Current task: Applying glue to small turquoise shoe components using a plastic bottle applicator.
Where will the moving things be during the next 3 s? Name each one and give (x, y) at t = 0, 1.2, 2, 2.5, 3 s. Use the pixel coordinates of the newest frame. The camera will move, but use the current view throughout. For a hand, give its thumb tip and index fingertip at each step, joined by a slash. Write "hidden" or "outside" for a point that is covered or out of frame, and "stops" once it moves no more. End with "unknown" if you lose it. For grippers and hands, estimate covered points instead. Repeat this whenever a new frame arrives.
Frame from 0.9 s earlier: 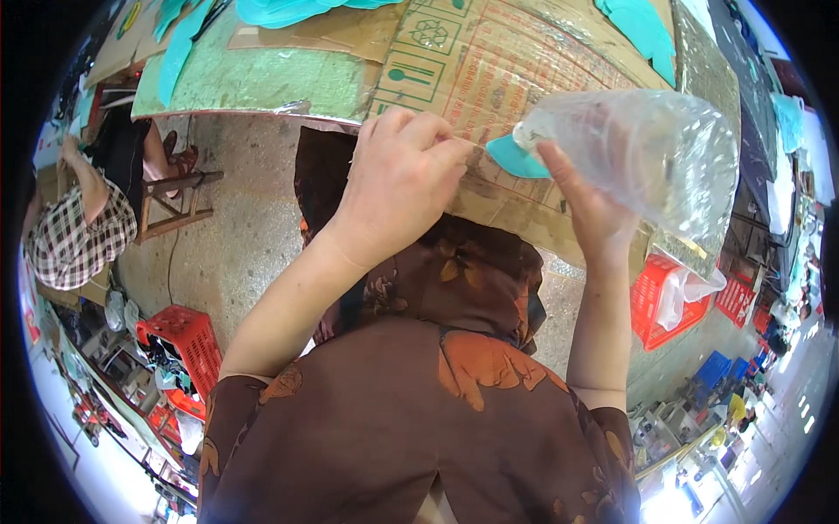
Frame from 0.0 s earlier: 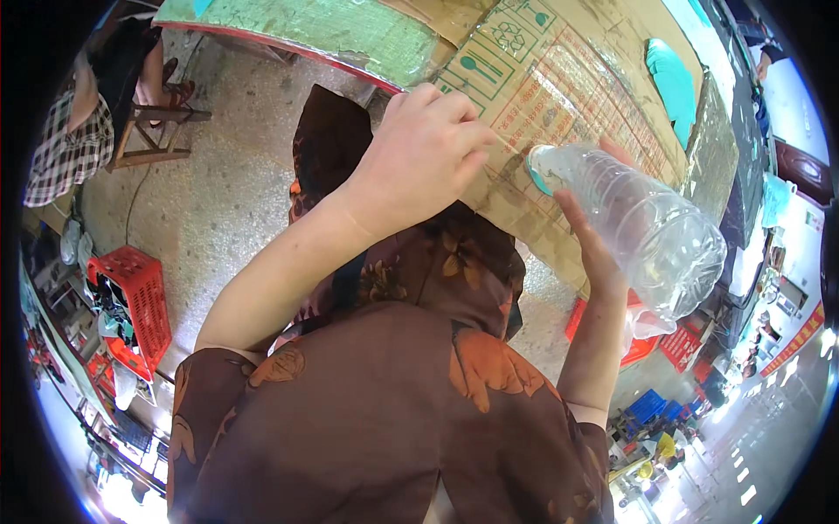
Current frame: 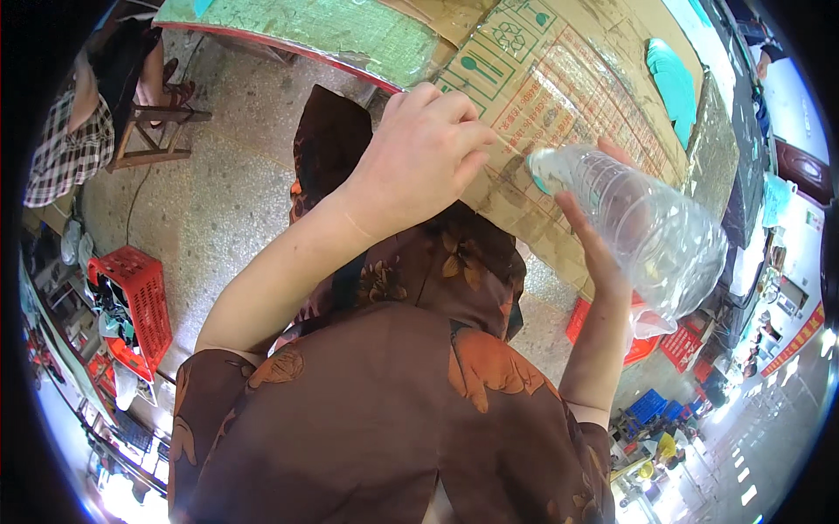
clear plastic glue bottle: (637, 223) (670, 207) (673, 230) (675, 195) (685, 218)
left hand: (480, 156)/(485, 140) (498, 180)/(497, 165) (505, 172)/(506, 156) (519, 184)/(510, 160) (512, 206)/(513, 161)
right hand: (561, 197)/(608, 144) (606, 186)/(643, 164) (606, 210)/(641, 183) (616, 179)/(652, 159) (622, 199)/(653, 176)

